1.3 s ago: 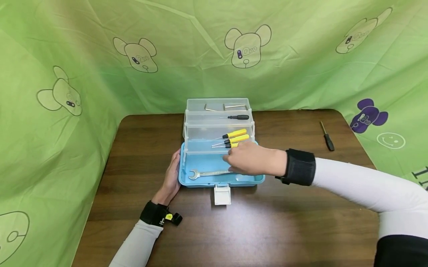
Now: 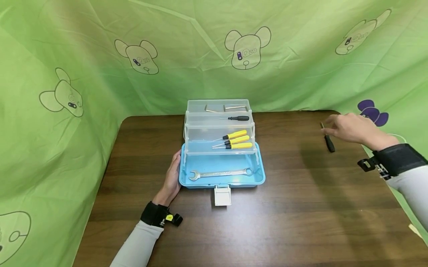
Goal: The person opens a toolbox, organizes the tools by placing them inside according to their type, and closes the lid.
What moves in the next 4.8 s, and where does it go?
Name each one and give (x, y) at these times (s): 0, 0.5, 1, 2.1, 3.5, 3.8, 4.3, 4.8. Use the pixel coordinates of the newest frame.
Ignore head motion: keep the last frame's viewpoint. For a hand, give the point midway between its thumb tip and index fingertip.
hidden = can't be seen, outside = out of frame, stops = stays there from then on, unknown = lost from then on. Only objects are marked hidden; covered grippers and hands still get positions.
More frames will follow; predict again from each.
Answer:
long black-handled screwdriver: (328, 139) (328, 139) (328, 139) (328, 137) (315, 129) (305, 123) (284, 116) (260, 111)
right hand: (331, 127) (343, 125) (338, 135) (339, 141) (326, 133) (313, 128) (292, 118) (266, 112)

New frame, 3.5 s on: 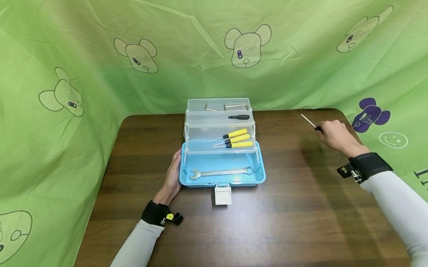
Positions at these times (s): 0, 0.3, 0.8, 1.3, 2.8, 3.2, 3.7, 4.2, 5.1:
long black-handled screwdriver: (316, 128) (306, 122) (284, 114) (260, 110) (223, 119) stops
right hand: (327, 132) (314, 126) (293, 117) (267, 111) (226, 121) (225, 118) (236, 102) (259, 97) (259, 109)

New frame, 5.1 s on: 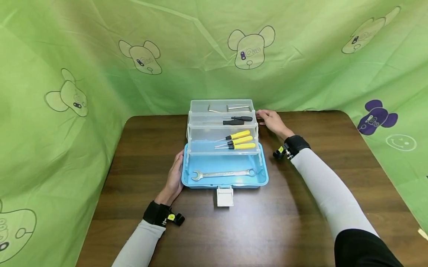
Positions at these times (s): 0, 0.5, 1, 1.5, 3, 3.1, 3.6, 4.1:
right hand: (262, 111) (258, 109) (255, 108) (255, 106) (263, 93) (263, 93) (265, 94) (264, 100)

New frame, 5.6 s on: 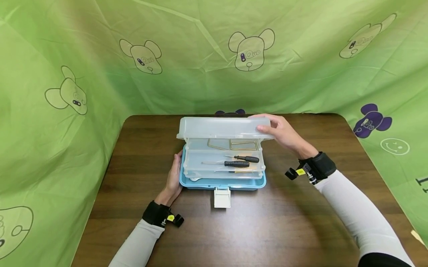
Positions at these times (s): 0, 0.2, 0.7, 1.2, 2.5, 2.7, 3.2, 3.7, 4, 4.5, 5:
blue toolbox with clear lid: (224, 153) (224, 156) (224, 158) (223, 160) stops
right hand: (258, 123) (258, 129) (259, 147) (259, 164) (255, 176) (255, 176) (241, 212) (232, 204) (229, 204) (227, 199) (225, 196)

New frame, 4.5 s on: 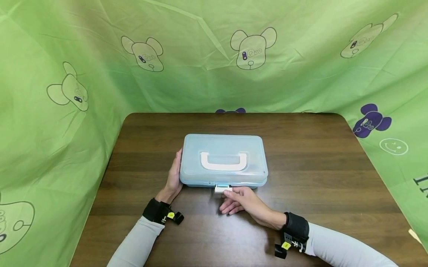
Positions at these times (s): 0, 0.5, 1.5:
right hand: (227, 197) (226, 194) (227, 186)

